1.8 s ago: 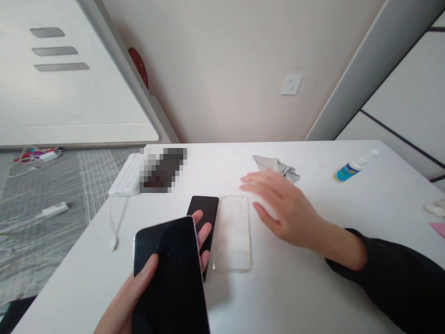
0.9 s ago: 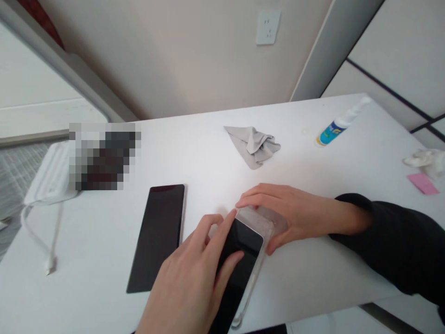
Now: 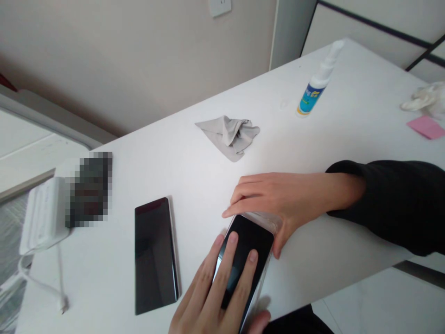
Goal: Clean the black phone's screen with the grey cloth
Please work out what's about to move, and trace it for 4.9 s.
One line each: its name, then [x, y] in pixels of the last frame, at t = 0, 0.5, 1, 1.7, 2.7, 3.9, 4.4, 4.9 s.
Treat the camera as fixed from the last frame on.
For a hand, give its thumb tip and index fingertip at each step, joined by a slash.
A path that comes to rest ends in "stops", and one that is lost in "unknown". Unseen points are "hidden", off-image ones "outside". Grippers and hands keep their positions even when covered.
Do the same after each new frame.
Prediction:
black phone with rounded silver edges: [237, 272] [242, 271] [247, 264] [169, 268] stops
clear phone case: [247, 264] [244, 267] [248, 262] [168, 271] stops
black phone with square corners: [156, 254] [156, 254] [156, 254] [156, 254] [127, 311] [245, 205] stops
grey cloth: [230, 135] [230, 135] [230, 135] [230, 135] [230, 135] [254, 145] [262, 193] [263, 204]
left hand: [258, 304]/[255, 254] [258, 288]/[260, 244] [278, 299]/[266, 237] [189, 286]/[160, 248] [133, 326]/[58, 305] unknown
right hand: [265, 259]/[227, 220] [265, 259]/[230, 225] [265, 259]/[230, 223] [249, 230]/[227, 217] [232, 264]/[214, 266] [255, 156]/[248, 127] [255, 181]/[235, 172] [261, 180]/[252, 196]

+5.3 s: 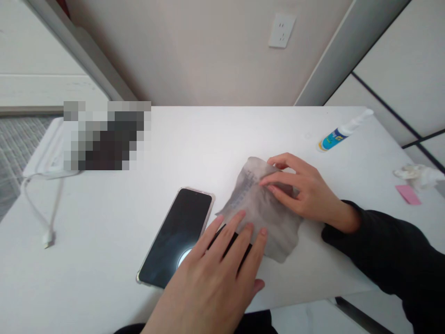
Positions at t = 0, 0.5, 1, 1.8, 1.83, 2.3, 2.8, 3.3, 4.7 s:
grey cloth: [260, 208] [250, 230] [251, 241] [251, 237] [250, 237] [253, 224] [230, 257] [263, 218] [244, 259]
left hand: [261, 272]/[263, 232] [257, 280]/[270, 233] [247, 306]/[249, 253] [255, 302]/[260, 231] [250, 308]/[256, 235] [264, 291]/[273, 221] outside/[234, 267] [271, 285]/[280, 215] outside/[252, 262]
right hand: [271, 186]/[260, 187] [256, 222]/[242, 205] [282, 208]/[255, 179] [285, 230]/[255, 184] [285, 231]/[255, 186] [278, 228]/[257, 199] [280, 236]/[260, 200] [278, 204]/[258, 195] [276, 237]/[259, 198]

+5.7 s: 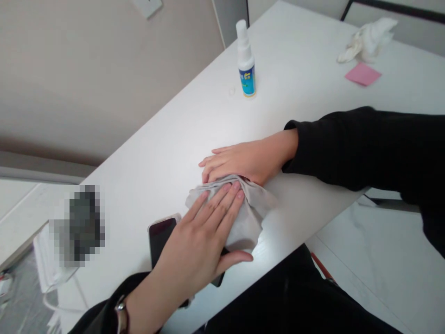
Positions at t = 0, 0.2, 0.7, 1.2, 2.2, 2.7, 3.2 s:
grey cloth: [233, 209] [218, 227] [233, 209] [229, 223] [221, 249] [225, 225] [243, 251]
left hand: [253, 263]/[241, 199] [230, 285]/[217, 220] [250, 266]/[237, 201] unknown
right hand: [237, 191]/[213, 192] [242, 202]/[215, 193] [234, 194]/[215, 192] [244, 208]/[216, 193] [248, 215]/[215, 196] [244, 205]/[213, 195] [247, 212]/[215, 196]

